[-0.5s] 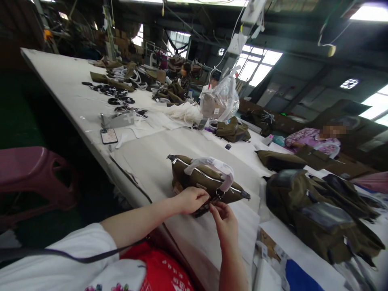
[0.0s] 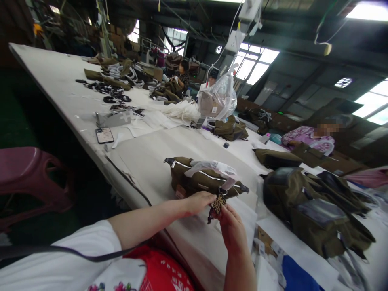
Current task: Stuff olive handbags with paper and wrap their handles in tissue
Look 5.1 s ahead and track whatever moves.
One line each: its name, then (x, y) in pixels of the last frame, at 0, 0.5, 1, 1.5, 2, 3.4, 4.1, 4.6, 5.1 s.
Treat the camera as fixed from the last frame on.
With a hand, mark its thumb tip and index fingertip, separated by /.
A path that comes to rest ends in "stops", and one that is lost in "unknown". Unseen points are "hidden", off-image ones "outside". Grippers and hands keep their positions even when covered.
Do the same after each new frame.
white tissue sheet: (246, 222) (246, 222) (246, 222) (234, 236) (215, 234) (210, 219) (207, 197) (197, 216) (199, 213)
dark braided bag charm: (215, 207) (215, 204) (209, 212) (213, 199) (213, 200) (203, 208) (212, 205) (217, 214) (217, 211)
left hand: (216, 196)/(217, 206) (221, 196)/(211, 206) (222, 202)/(214, 204) (224, 188)/(218, 191) (224, 190)/(218, 192) (223, 192)/(216, 197) (212, 192)/(204, 180) (213, 190)/(215, 198) (213, 192)/(216, 197)
right hand: (221, 206)/(217, 208) (222, 201)/(216, 203) (220, 205)/(214, 211) (216, 244)/(212, 237) (227, 231)/(233, 226) (225, 193)/(219, 191) (219, 192)/(217, 189) (222, 196)/(220, 193) (222, 194)/(220, 192)

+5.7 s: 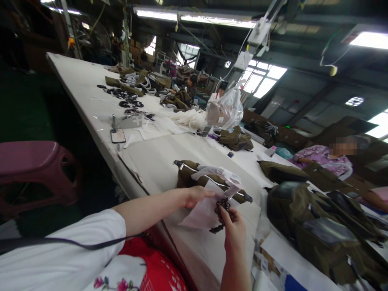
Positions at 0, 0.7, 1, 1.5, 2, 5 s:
white tissue sheet: (204, 210) (209, 211) (215, 215) (220, 213) (213, 214) (200, 220)
dark braided bag charm: (222, 212) (222, 213) (218, 214) (217, 222) (206, 219) (194, 223)
left hand: (218, 196)/(221, 200) (224, 193)/(228, 204) (232, 203)/(229, 198) (230, 204)/(227, 199) (220, 198)/(224, 201) (222, 205)/(219, 205)
right hand: (221, 207)/(224, 209) (225, 212)/(222, 216) (218, 217)/(214, 223) (231, 204)/(231, 204) (225, 202)/(224, 198) (232, 209)/(219, 221)

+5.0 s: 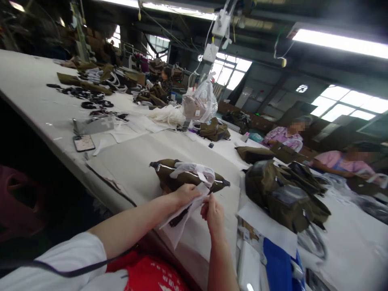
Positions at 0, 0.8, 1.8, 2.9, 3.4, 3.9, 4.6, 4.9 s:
white tissue sheet: (185, 213) (183, 208) (182, 211) (180, 207) (180, 208) (180, 208) (187, 185) (188, 183)
dark braided bag charm: (179, 217) (179, 212) (177, 215) (173, 211) (175, 213) (174, 213) hidden hidden
left hand: (203, 194)/(202, 195) (203, 191)/(200, 191) (198, 193)/(198, 194) (197, 189)/(197, 192) (198, 190)/(198, 192) (196, 188)/(198, 198) (183, 196)/(181, 187) (180, 190)/(183, 178)
right hand: (213, 196)/(203, 210) outside (238, 221)/(238, 221) (201, 191)/(199, 198) (198, 191)/(198, 198) (196, 194)/(197, 200) (186, 186)/(186, 195) (184, 183)/(183, 193)

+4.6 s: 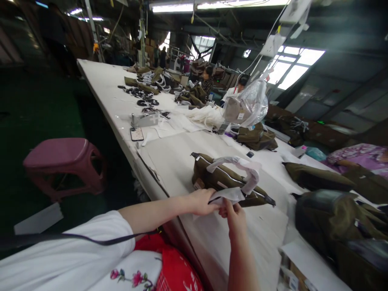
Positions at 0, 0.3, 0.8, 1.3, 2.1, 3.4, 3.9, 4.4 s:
left hand: (221, 207)/(217, 196) (219, 200)/(222, 187) (213, 200)/(223, 191) (205, 200)/(203, 179) (210, 199)/(213, 197) (215, 215)/(210, 219) stops
right hand: (225, 197)/(222, 206) (222, 193)/(219, 203) (221, 190)/(219, 195) (229, 185)/(224, 185) (230, 189)/(225, 194) outside outside outside

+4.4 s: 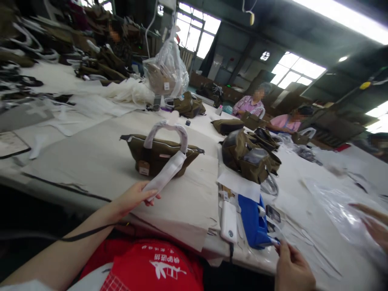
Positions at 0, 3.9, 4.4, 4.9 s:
olive handbag with wrapped handles: (160, 157) (341, 213) (320, 198) (320, 198)
right hand: (283, 243)/(281, 244) (304, 195)/(302, 203) unknown

